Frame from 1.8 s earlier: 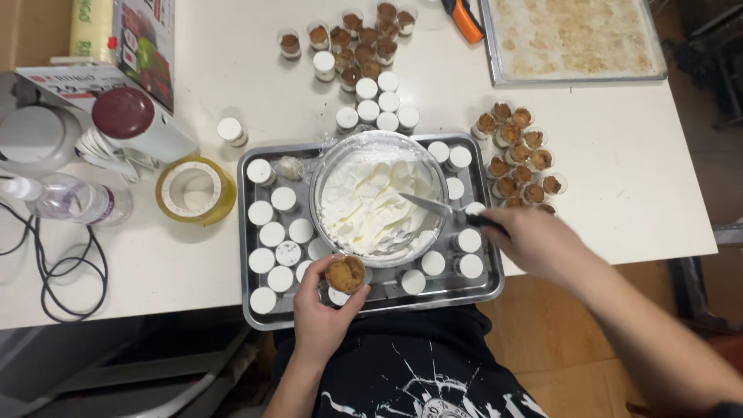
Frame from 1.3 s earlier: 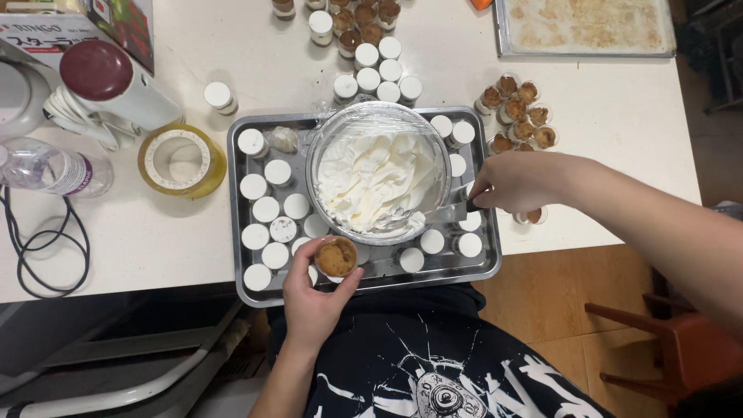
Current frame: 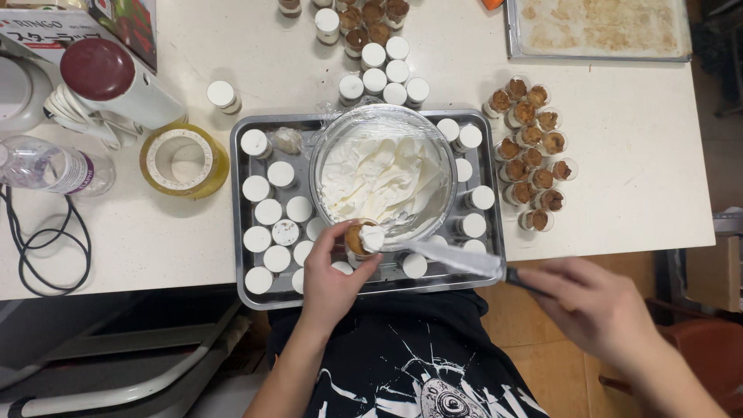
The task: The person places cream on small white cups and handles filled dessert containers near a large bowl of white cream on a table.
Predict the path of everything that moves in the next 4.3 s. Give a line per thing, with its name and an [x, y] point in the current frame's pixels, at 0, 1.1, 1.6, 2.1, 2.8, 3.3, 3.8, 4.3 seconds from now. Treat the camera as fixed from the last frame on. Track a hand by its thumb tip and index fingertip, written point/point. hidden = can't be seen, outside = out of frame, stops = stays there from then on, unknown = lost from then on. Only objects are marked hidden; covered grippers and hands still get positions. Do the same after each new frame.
kitchen knife with black handle: [488, 268] [440, 226] [450, 261] [481, 280] [484, 285] [483, 277] [476, 286] [481, 282]
small clear dessert cup with golden cake layer: [363, 239] [331, 231] [384, 234] [366, 236] [379, 253] [383, 261] [382, 258] [381, 251]
left hand: [379, 258]/[355, 223] [322, 240]/[318, 218] [358, 234]/[385, 218] [337, 234]/[366, 218] [349, 250]/[381, 221] [350, 261]/[377, 224] [350, 256]/[379, 222] [348, 252]/[373, 219]
right hand: [536, 296]/[523, 273] [473, 243]/[459, 234] [472, 293]/[476, 273] [510, 311]/[512, 290] [518, 314]/[515, 296] [517, 311]/[514, 287] [509, 317]/[507, 298] [512, 312]/[511, 293]

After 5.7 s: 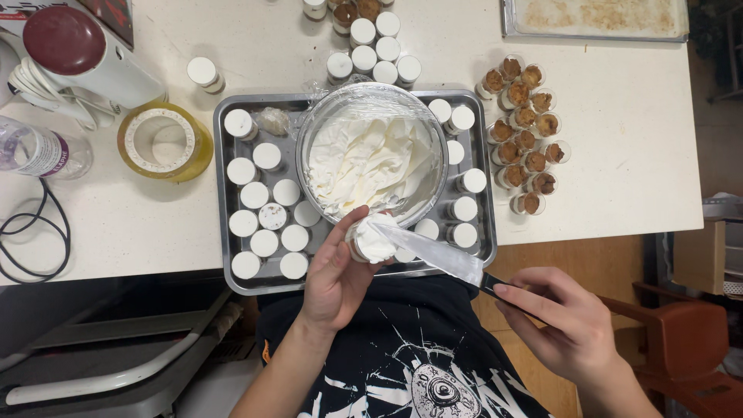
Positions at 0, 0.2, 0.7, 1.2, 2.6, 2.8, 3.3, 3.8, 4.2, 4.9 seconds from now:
kitchen knife with black handle: [472, 274] [476, 266] [460, 278] [432, 272] [437, 276] [436, 279] [431, 269] [434, 284] [447, 281] [419, 306]
small clear dessert cup with golden cake layer: [373, 239] [369, 237] [335, 219] [363, 236] [366, 248] [353, 245] [362, 266] [363, 258] [336, 247] [353, 254]
left hand: [342, 243]/[366, 209] [335, 242]/[363, 207] [309, 221]/[344, 194] [327, 235]/[353, 199] [340, 221]/[378, 234] [334, 226]/[365, 237] [348, 227]/[366, 256] [355, 225]/[366, 260] [341, 223]/[358, 253] [341, 216]/[364, 230]
right hand: [502, 303]/[502, 284] [506, 302]/[508, 279] [484, 306]/[485, 289] [473, 303]/[459, 279] [460, 308]/[463, 286] [459, 307]/[459, 292] [465, 297]/[459, 276] [468, 317]/[461, 295] [475, 304]/[474, 290] [463, 325]/[454, 306]

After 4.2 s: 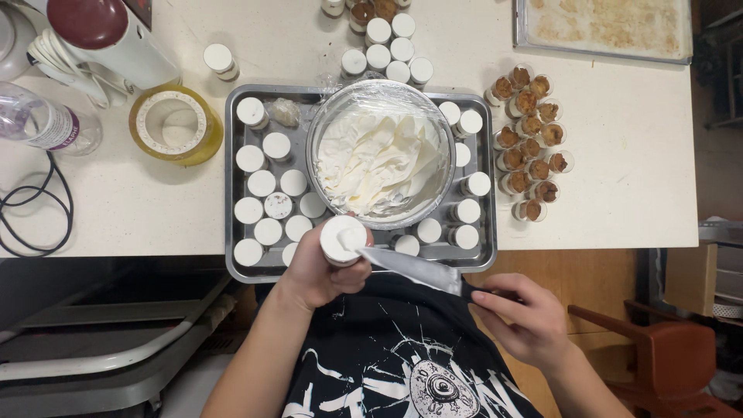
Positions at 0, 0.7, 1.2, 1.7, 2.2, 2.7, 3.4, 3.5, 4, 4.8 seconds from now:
kitchen knife with black handle: [450, 282] [422, 304] [442, 228] [463, 259] [427, 259] [445, 259] [463, 268] [434, 241] [450, 279] [405, 260]
small clear dessert cup with golden cake layer: [344, 240] [357, 249] [335, 221] [366, 218] [370, 221] [360, 214] [345, 210] [349, 213] [349, 216] [355, 228]
left hand: [349, 217]/[365, 247] [348, 211]/[370, 226] [314, 205]/[346, 220] [327, 215]/[350, 198] [349, 229]/[355, 201] [339, 222]/[347, 203] [341, 229]/[330, 202] [344, 232]/[333, 203] [343, 237]/[334, 204] [370, 247]/[323, 222]
right hand: [476, 306]/[477, 292] [464, 326]/[456, 306] [458, 258]/[453, 240] [486, 304]/[482, 275] [451, 296]/[448, 267] [480, 292]/[462, 269] [480, 303]/[478, 279] [461, 270]/[449, 252] [479, 306]/[465, 296] [431, 307]/[421, 287]

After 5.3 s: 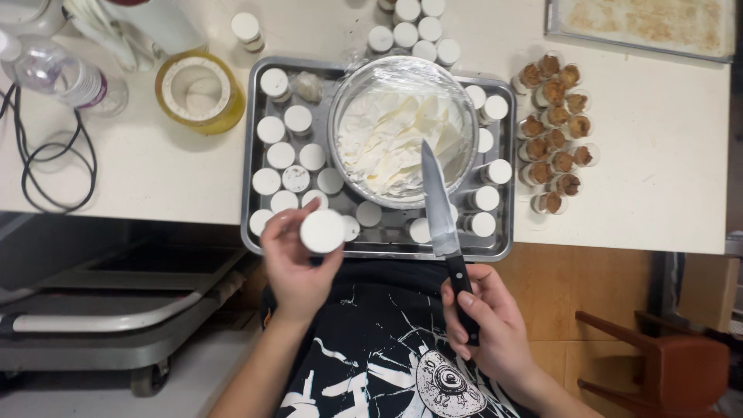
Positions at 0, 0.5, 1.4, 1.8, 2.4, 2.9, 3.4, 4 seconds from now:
kitchen knife with black handle: [447, 244] [427, 237] [491, 221] [621, 250] [643, 226] [635, 234] [633, 197] [633, 224]
small clear dessert cup with golden cake layer: [323, 231] [287, 267] [294, 245] stops
left hand: [340, 246]/[293, 212] [302, 270]/[272, 257] [296, 267]/[263, 252] [251, 262]/[234, 250] [188, 189]/[181, 178] [189, 193]/[185, 184] [176, 189]/[172, 184] [180, 181]/[175, 175]
right hand: [466, 294]/[461, 276] [448, 283]/[441, 263] [492, 260]/[489, 251] [582, 253]/[572, 270] [621, 217]/[601, 224] [612, 227]/[590, 233] [608, 192]/[589, 201] [611, 214]/[589, 222]

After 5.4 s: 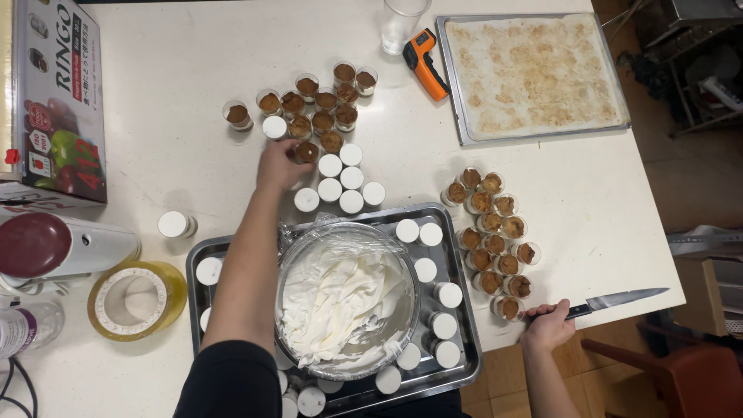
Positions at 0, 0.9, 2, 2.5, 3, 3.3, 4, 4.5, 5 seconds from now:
kitchen knife with black handle: [597, 304] [489, 364] [531, 330] [529, 319] [535, 333] [538, 337] [420, 334] [423, 353] [407, 378]
small clear dessert cup with dark brown cake layer: [304, 153] outside outside [168, 412] outside outside [294, 405] [279, 417] outside
left hand: [313, 167]/[298, 141] [372, 417]/[343, 380] outside/[150, 415] [173, 406]/[167, 396] [175, 417]/[170, 407] [186, 416]/[175, 407] [324, 393]/[283, 373] [312, 408]/[269, 390] [303, 415]/[255, 399]
right hand: [568, 299]/[552, 310] [512, 402]/[494, 372] [502, 339]/[497, 344] [507, 326]/[491, 325] [512, 339]/[493, 341] [517, 342]/[497, 344] [443, 351]/[434, 334] [456, 352]/[454, 355] [438, 381]/[426, 367]

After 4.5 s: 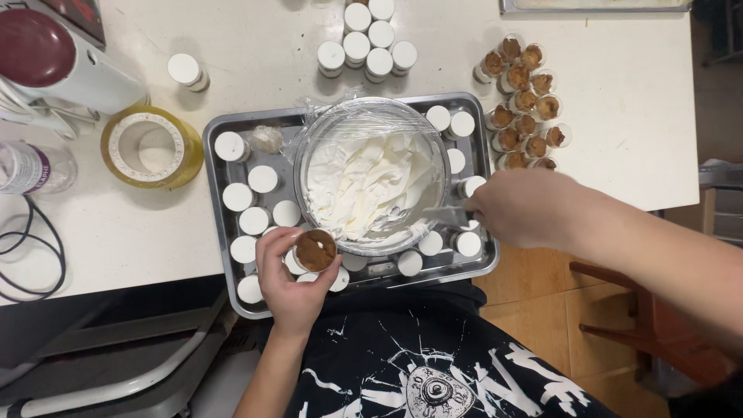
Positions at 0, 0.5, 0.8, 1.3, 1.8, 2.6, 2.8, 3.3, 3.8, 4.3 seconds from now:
kitchen knife with black handle: [450, 216] [428, 244] [452, 234] [466, 257] [428, 166] [452, 218] [441, 229] [475, 257] [460, 247] [471, 250]
small clear dessert cup with dark brown cake layer: [315, 250] [302, 256] [351, 246] [368, 221] [334, 219] [351, 215] [375, 216] [365, 219] [379, 230] [373, 230]
left hand: [339, 258]/[299, 234] [331, 262]/[287, 240] [364, 260]/[335, 233] [385, 239]/[357, 212] [351, 236]/[323, 203] [364, 232]/[340, 196] [388, 237]/[366, 199] [378, 240]/[357, 201] [378, 252]/[373, 207] [376, 253]/[367, 208]
right hand: [488, 211]/[481, 219] [461, 244]/[447, 236] [484, 265]/[470, 244] [492, 278]/[485, 261] [446, 180]/[442, 169] [475, 251]/[469, 228] [461, 264]/[466, 245] [501, 287]/[497, 271] [495, 272]/[486, 255] [509, 272]/[498, 259]

